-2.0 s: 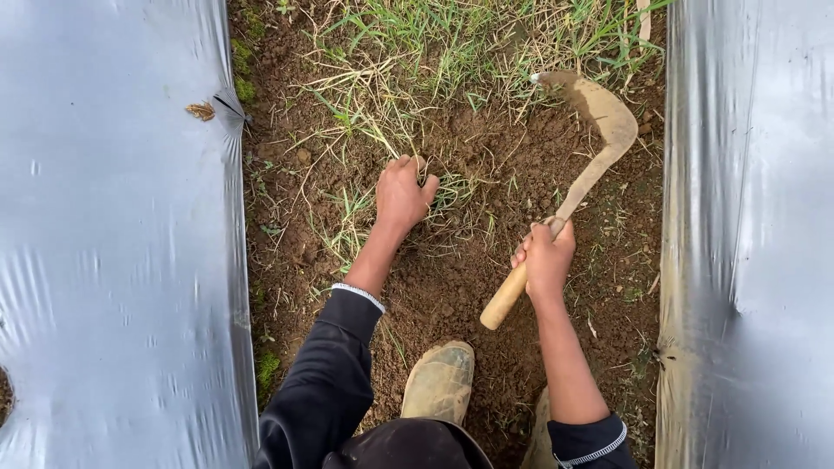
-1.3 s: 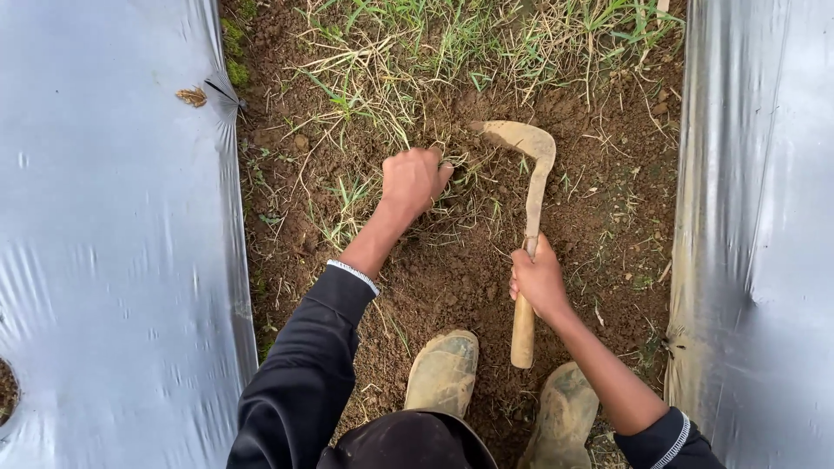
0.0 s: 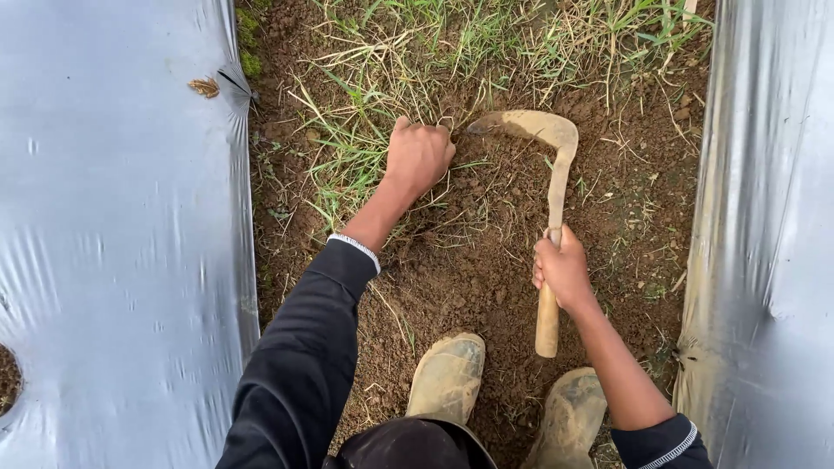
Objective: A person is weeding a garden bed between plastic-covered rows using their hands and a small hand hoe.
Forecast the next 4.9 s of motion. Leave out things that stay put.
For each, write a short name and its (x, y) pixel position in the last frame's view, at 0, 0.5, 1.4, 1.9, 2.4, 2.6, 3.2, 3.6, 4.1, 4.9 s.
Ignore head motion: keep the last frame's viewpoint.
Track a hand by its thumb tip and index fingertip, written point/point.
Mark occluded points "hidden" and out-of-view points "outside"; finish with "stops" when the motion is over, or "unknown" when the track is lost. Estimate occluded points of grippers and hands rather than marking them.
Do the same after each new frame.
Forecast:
curved hand hoe with wooden handle: (556, 198) (550, 217) (561, 224) (647, 192) (598, 215) (595, 220) (617, 212) (666, 204) (606, 219) (672, 244)
clump of grassy weeds: (361, 150) (358, 154) (355, 164) (347, 163) (368, 156) stops
left hand: (451, 147)/(437, 150) (449, 176)/(447, 132) (477, 174)/(479, 151) (427, 210)/(421, 195) (504, 209)/(472, 192) (494, 200)/(482, 197) (542, 193)/(504, 151) (540, 161)/(528, 143) (524, 163)/(527, 157) (569, 183)/(566, 181)
right hand: (539, 245)/(536, 236) (546, 265)/(542, 258) (546, 269)/(546, 262) (599, 234)/(608, 230) (565, 255)/(571, 250) (562, 257)/(568, 254) (575, 256)/(584, 251) (604, 241)/(616, 237) (553, 259)/(556, 257) (620, 277)/(629, 274)

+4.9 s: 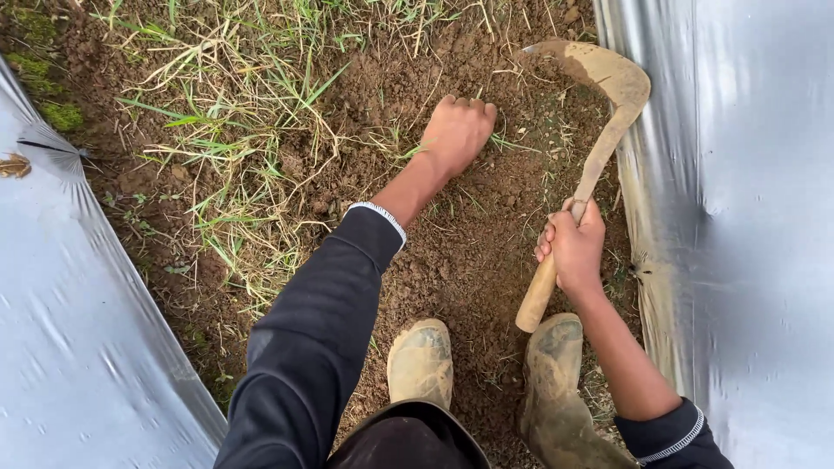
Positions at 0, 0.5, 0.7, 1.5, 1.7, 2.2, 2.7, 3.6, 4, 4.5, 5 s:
curved hand hoe with wooden handle: (594, 165) (556, 152) (517, 160) (498, 228) (545, 196) (460, 195) (486, 135) (477, 106) (476, 175) (472, 197) (525, 152)
clump of grassy weeds: (245, 163) (245, 163) (245, 163) (245, 163) (245, 163) (243, 194) (296, 235) (330, 257) (327, 243) (344, 233) (344, 233)
left hand: (480, 127)/(477, 126) (365, 171)/(352, 157) (352, 204)/(337, 186) (415, 149)/(408, 126) (402, 166)/(401, 158) (340, 169)/(332, 163) (341, 223)/(321, 196) (388, 234)/(376, 216) (370, 219)/(329, 175) (364, 262)/(294, 219) (425, 155)/(380, 145)
right hand: (553, 216)/(560, 211) (513, 201)/(521, 198) (476, 215)/(479, 209) (500, 276)/(499, 273) (533, 251)/(529, 244) (476, 237)/(471, 224) (475, 199)/(471, 196) (460, 179)/(457, 165) (490, 224)/(481, 207) (471, 245)/(468, 239) (508, 212)/(508, 205)

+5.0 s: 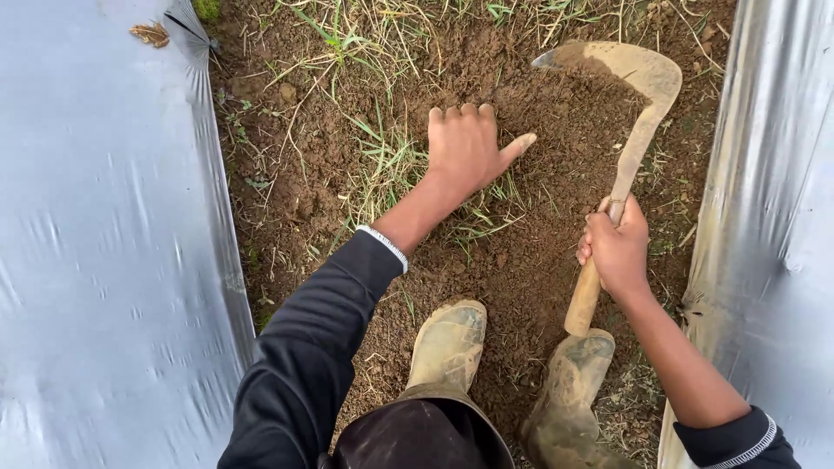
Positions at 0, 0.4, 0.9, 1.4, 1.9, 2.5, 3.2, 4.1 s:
curved hand hoe with wooden handle: (628, 165) (622, 178) (608, 188) (621, 192) (583, 204) (557, 219) outside (831, 16)
clump of grassy weeds: (430, 189) (430, 189) (430, 189) (430, 189) (430, 189) (430, 189) (422, 202) (491, 191)
left hand: (524, 144)/(476, 124) (497, 149)/(477, 149) (500, 155)/(472, 156) (475, 145)/(456, 143) (429, 144)/(409, 143) (466, 145)/(454, 104) (502, 165)/(495, 133) outside
right hand: (590, 218)/(594, 211) (591, 227)/(593, 220) (580, 235)/(582, 231) (586, 237)/(589, 229) (565, 251)/(562, 245) (560, 263)/(552, 237) (793, 4)/(816, 18) (758, 74)/(775, 81)

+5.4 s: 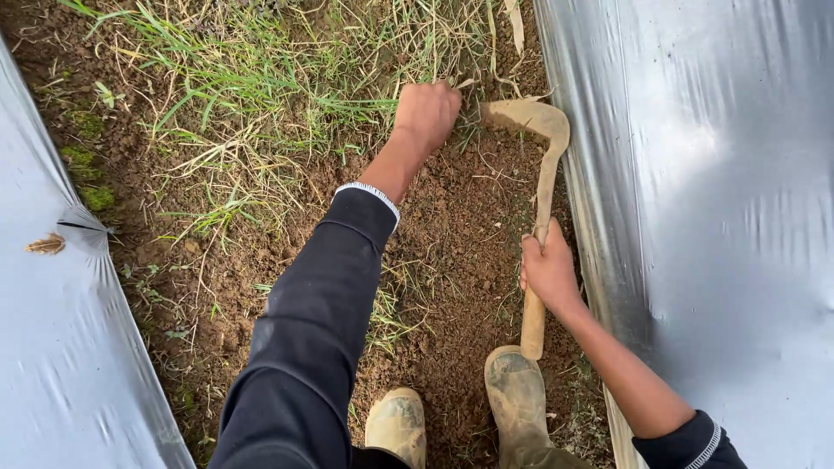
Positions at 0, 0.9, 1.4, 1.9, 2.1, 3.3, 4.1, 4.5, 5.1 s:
curved hand hoe with wooden handle: (545, 198) (544, 167) (617, 98) (601, 105) (542, 146) (533, 107) (568, 128) (505, 187) (513, 224)
tuft of long green and dry grass: (424, 85) (407, 86) (409, 91) (405, 88) (403, 89) (394, 91) (386, 116) (388, 117) (406, 132)
left hand: (447, 121)/(437, 115) (431, 116)/(423, 115) (438, 119)/(420, 115) (429, 119)/(416, 121) (426, 119)/(414, 120) (422, 119)/(400, 131) (395, 149)/(375, 144) (415, 164)/(417, 98) (411, 170)/(413, 162)
right hand: (525, 239)/(528, 242) (530, 211)/(532, 199) (562, 144)/(564, 144) (550, 156)/(552, 143) (529, 187)/(525, 187) (507, 161)/(507, 159) (533, 187)/(533, 186) (492, 228)/(492, 225) (502, 263)/(499, 264)

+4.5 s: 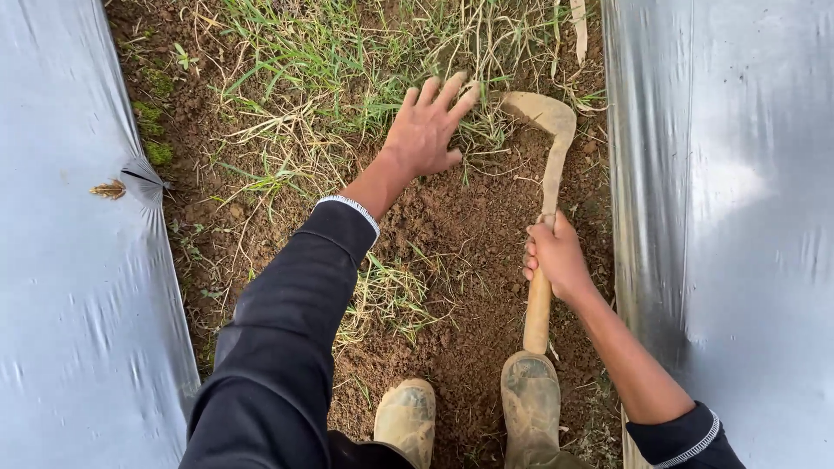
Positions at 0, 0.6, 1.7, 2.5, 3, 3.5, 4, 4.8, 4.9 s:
curved hand hoe with wooden handle: (551, 189) (554, 226) (574, 199) (546, 211) (548, 217) (606, 193) (614, 169) (548, 230) (549, 247)
tuft of long green and dry grass: (450, 104) (464, 119) stops
left hand: (461, 157)/(473, 92) (457, 162)/(459, 155) (438, 144)/(481, 134) (469, 167)/(485, 116) (470, 159)/(478, 114) (468, 154)/(473, 105) (465, 152)/(470, 109) (464, 150)/(470, 104) (463, 149)/(467, 110)
right hand: (532, 228)/(533, 226) (539, 264)/(535, 265) (548, 240)/(554, 241) (524, 249)/(527, 245) (527, 257)/(533, 255) (561, 236)/(565, 233) (567, 213)/(572, 211) (529, 271)/(531, 269) (533, 280)/(534, 279)

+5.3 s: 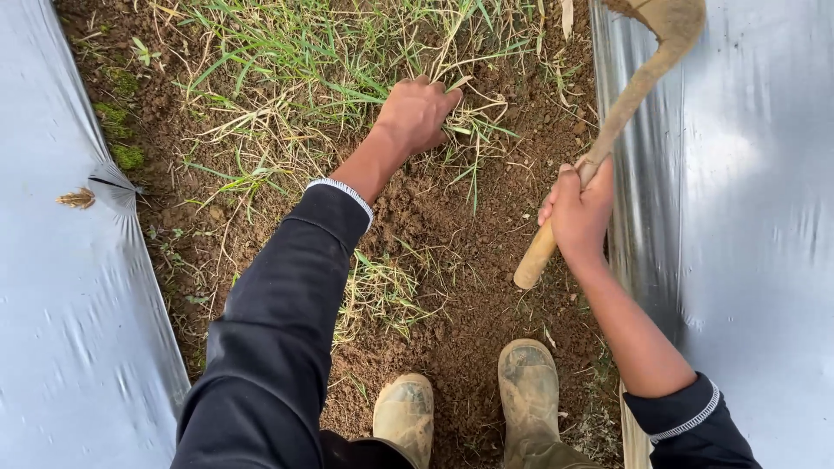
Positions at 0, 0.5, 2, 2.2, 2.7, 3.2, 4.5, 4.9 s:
curved hand hoe with wooden handle: (614, 124) (536, 162) (561, 127) (553, 163) (543, 245) (509, 181) (498, 126) (477, 156)
tuft of long green and dry grass: (448, 107) (444, 122) (421, 195) (417, 205) (422, 211) (438, 236) (414, 225) (414, 225)
left hand: (447, 142)/(451, 100) (437, 145)/(440, 128) (439, 198)/(447, 184) (448, 207)/(445, 189) (455, 205)/(452, 164) (462, 240)/(462, 211) (393, 190)/(397, 167) (393, 186)/(397, 162)
right hand: (563, 174)/(565, 170) (528, 204)/(529, 203) (546, 176)/(546, 178) (536, 210)/(535, 208) (535, 285)/(533, 284) (499, 220)/(503, 219) (470, 179)/(471, 177) (465, 199)/(466, 197)

